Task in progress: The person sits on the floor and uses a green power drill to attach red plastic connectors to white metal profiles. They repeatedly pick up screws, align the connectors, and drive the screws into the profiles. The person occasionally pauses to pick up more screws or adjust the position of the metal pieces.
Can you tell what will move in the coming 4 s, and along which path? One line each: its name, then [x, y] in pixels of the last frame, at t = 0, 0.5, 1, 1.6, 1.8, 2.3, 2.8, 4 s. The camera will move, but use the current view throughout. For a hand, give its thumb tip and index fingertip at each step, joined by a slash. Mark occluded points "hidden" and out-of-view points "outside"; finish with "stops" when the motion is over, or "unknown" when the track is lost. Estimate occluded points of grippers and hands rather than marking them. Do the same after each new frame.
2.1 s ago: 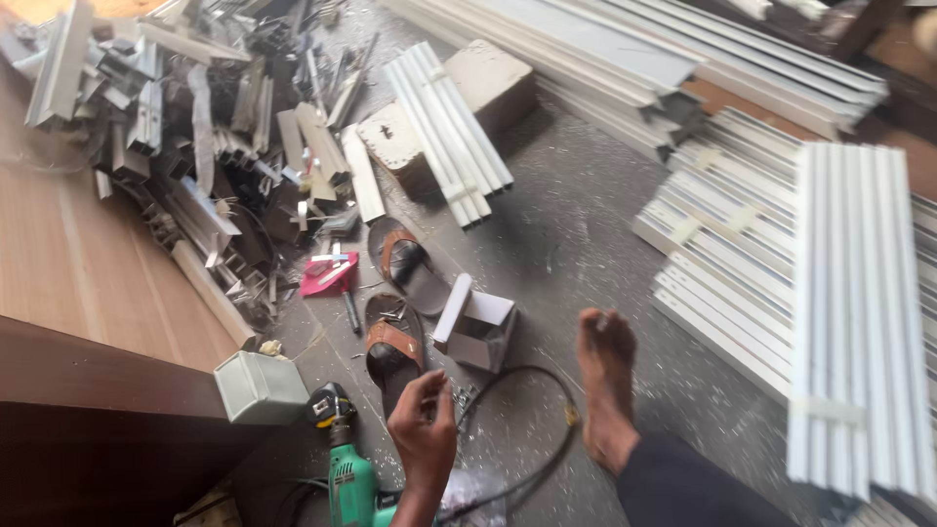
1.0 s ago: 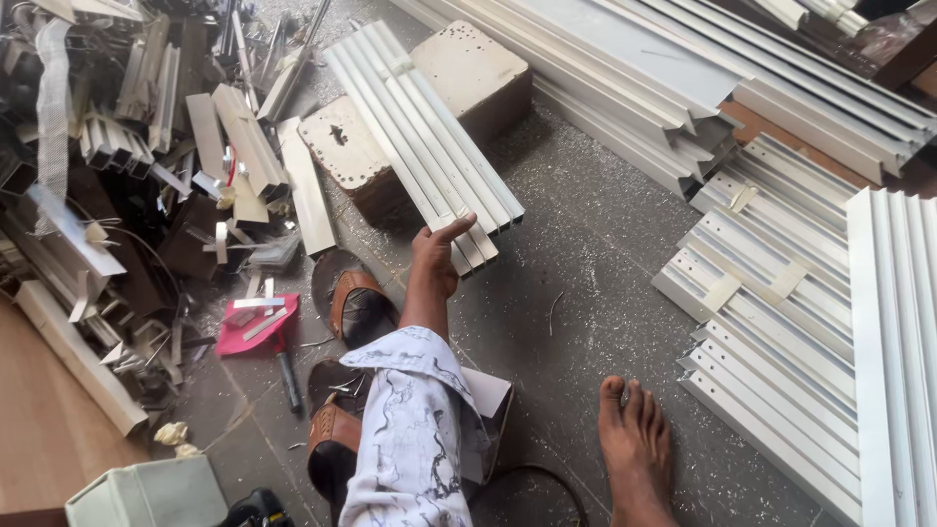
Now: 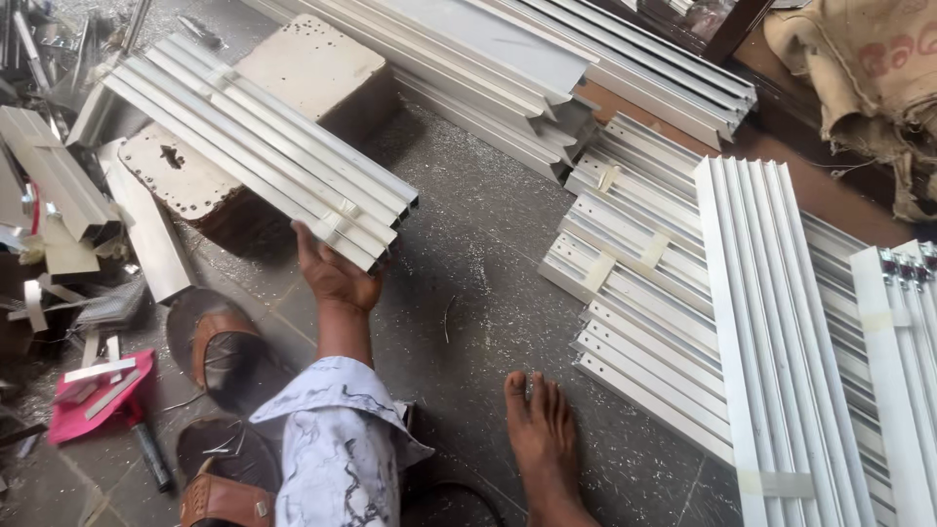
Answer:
taped bundle of short white metal profiles: [261, 151] [240, 146] [303, 191] [455, 458] [492, 488] outside outside outside
left hand: [295, 227]/[338, 202] [290, 245]/[338, 188] [339, 294]/[382, 235] outside/[472, 490] outside outside outside outside
right hand: [520, 468]/[524, 368] [518, 416]/[524, 373] [509, 400]/[542, 353] [563, 441]/[615, 417] [563, 468]/[593, 391] outside/[624, 511] outside outside/[646, 521]

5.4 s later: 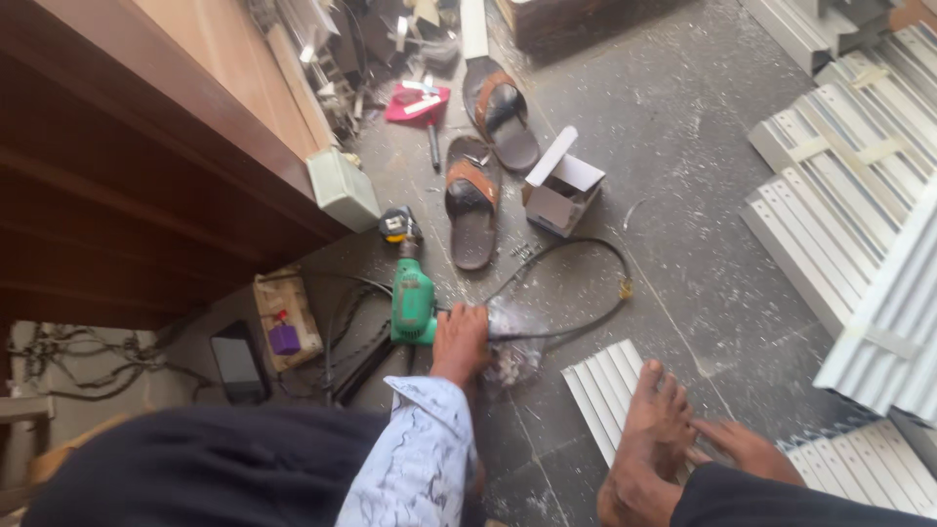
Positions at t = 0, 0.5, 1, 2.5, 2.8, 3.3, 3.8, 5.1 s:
clear plastic bag of connectors: [511, 346] [512, 354] [554, 390] [565, 429] [557, 415] [595, 442] stops
left hand: [481, 344]/[482, 314] [489, 320]/[490, 312] [560, 394]/[532, 382] [547, 409]/[539, 403] [535, 429]/[524, 424] [625, 343]/[611, 343] [620, 361]/[629, 343] [625, 354]/[631, 346]
right hand: [687, 470]/[683, 433] [541, 376]/[529, 344] [584, 434]/[576, 405] [565, 446]/[562, 440] [587, 389]/[575, 376] [653, 378]/[646, 361] [661, 386]/[655, 359] [652, 377]/[653, 362]

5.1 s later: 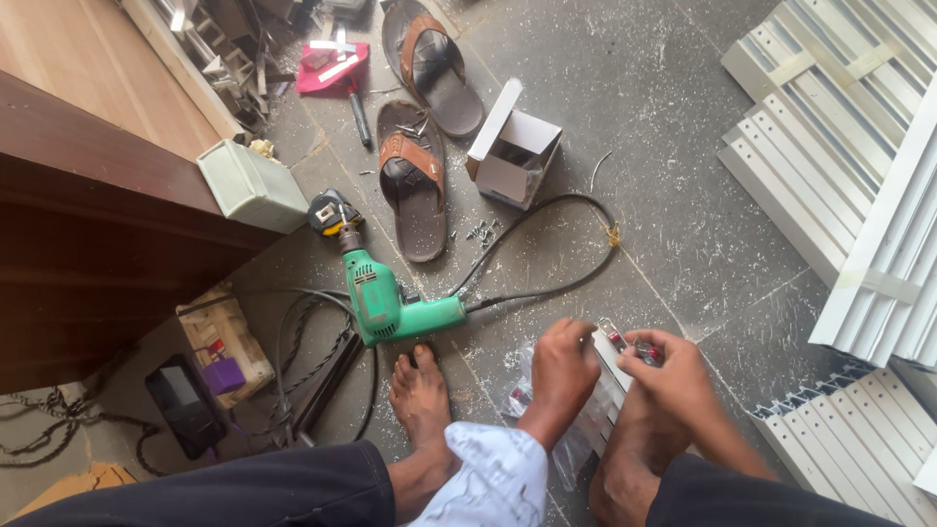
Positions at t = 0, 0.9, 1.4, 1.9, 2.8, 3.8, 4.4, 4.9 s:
red and metal connector: hidden [666, 354] [634, 351] [604, 347] stops
red and metal connector: hidden hidden hidden [646, 351] hidden hidden [590, 354] [590, 354]
left hand: [588, 342]/[595, 331] [591, 325]/[591, 326] [597, 331]/[591, 327] [570, 351]/[567, 335] [567, 400]/[503, 389] [537, 445]/[506, 402] [543, 440]/[519, 402] [545, 444]/[532, 407]
right hand: [622, 360]/[623, 340] [655, 358]/[662, 338] [628, 349]/[626, 335] [632, 354]/[633, 323] [582, 362]/[605, 367] [585, 365]/[590, 360] [572, 418]/[558, 408] [540, 448]/[539, 443]

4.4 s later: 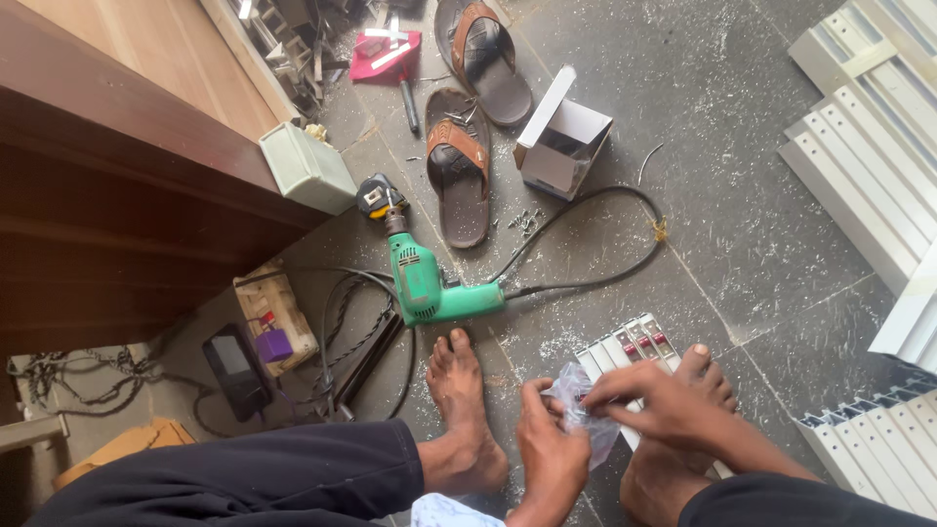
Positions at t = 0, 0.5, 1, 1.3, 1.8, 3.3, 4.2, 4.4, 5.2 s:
clear plastic bag of connectors: [584, 411] [575, 426] [560, 397] [556, 394] [556, 395] [566, 419] [562, 416] [547, 411] [514, 369]
red and metal connector: hidden hidden [601, 367] [617, 355] [620, 355] hidden [602, 360] stops
left hand: [572, 429]/[550, 389] [575, 432]/[563, 395] [534, 409]/[520, 379] [533, 409]/[522, 381] [532, 409]/[526, 380] [540, 425]/[532, 390] [539, 423]/[527, 391] [530, 421]/[519, 388] [503, 394]/[485, 350]
right hand: [603, 411]/[589, 399] [567, 438]/[567, 433] [601, 386]/[592, 365] [623, 367]/[620, 365] [622, 384]/[620, 374] [612, 376]/[610, 362] [594, 392]/[596, 371] [587, 385]/[593, 370] [597, 407]/[579, 372]

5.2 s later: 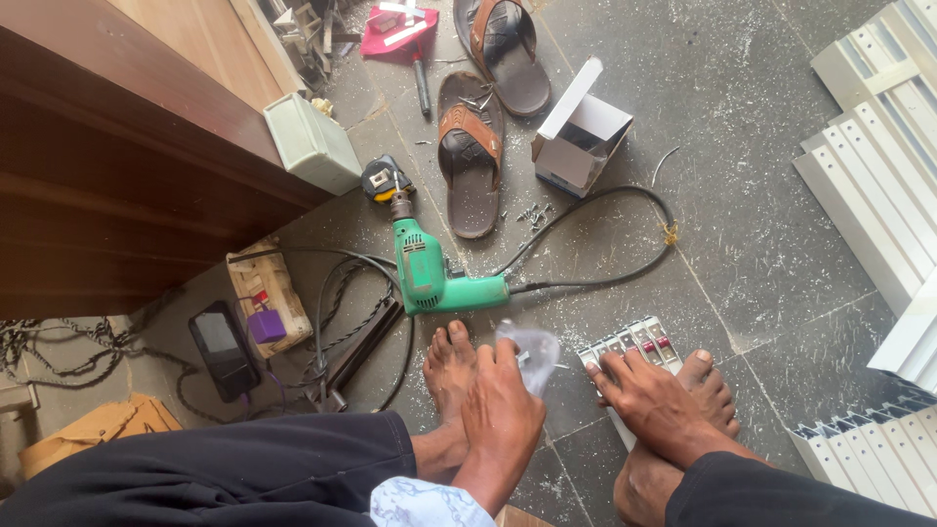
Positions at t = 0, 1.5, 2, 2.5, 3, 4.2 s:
green power drill: [425, 269] [430, 258] [485, 268] [717, 359] [805, 418] [805, 490]
clear plastic bag of connectors: [529, 359] [534, 393] stops
small metal screw: hidden hidden hidden [527, 229] hidden [676, 379]
left hand: [515, 383]/[501, 338] [445, 253]/[402, 236] [511, 254]/[442, 230] [530, 224]/[520, 227] [621, 329]/[633, 341] [667, 382]/[681, 382]
right hand: [606, 400]/[590, 364] [626, 362]/[640, 360] [622, 352]/[609, 284] [792, 426]/[768, 332] [872, 509]/[806, 401] outside/[824, 448]

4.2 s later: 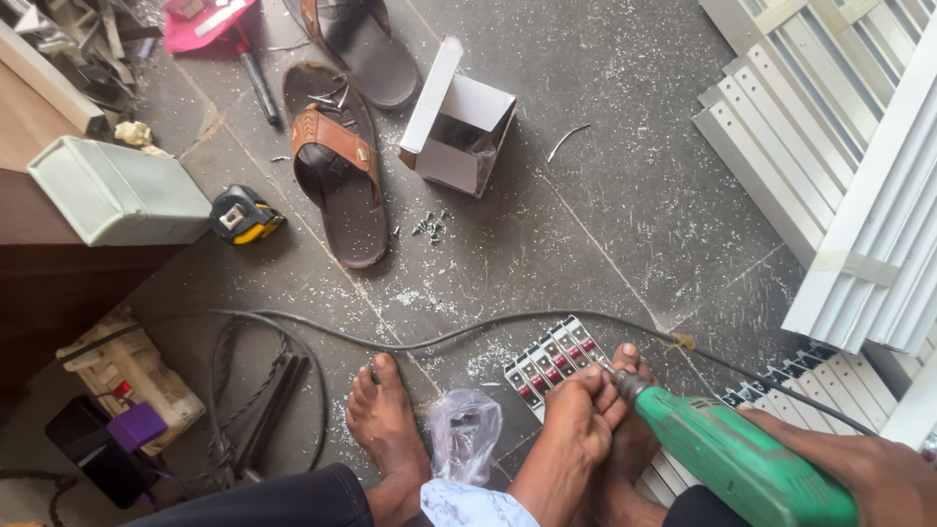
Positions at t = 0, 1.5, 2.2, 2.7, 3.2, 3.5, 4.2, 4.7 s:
green power drill: [732, 457] [710, 452] [695, 456] [690, 454] [694, 444] [701, 421] [735, 438] [740, 452]
small metal screw: hidden hidden hidden hidden hidden [434, 229] [530, 316] [595, 375]
left hand: [594, 373]/[607, 370] [584, 363]/[590, 364] [573, 338]/[568, 334] [573, 338]/[568, 337] [568, 325]/[565, 322] [436, 244]/[431, 232] [563, 319]/[563, 339] [584, 362]/[593, 376]
right hand: [775, 514]/[743, 409] [754, 521]/[727, 397] [755, 502]/[708, 399] [759, 464]/[703, 392] [740, 477]/[707, 383] [761, 454]/[733, 383] [785, 510]/[746, 387] outside/[739, 401]

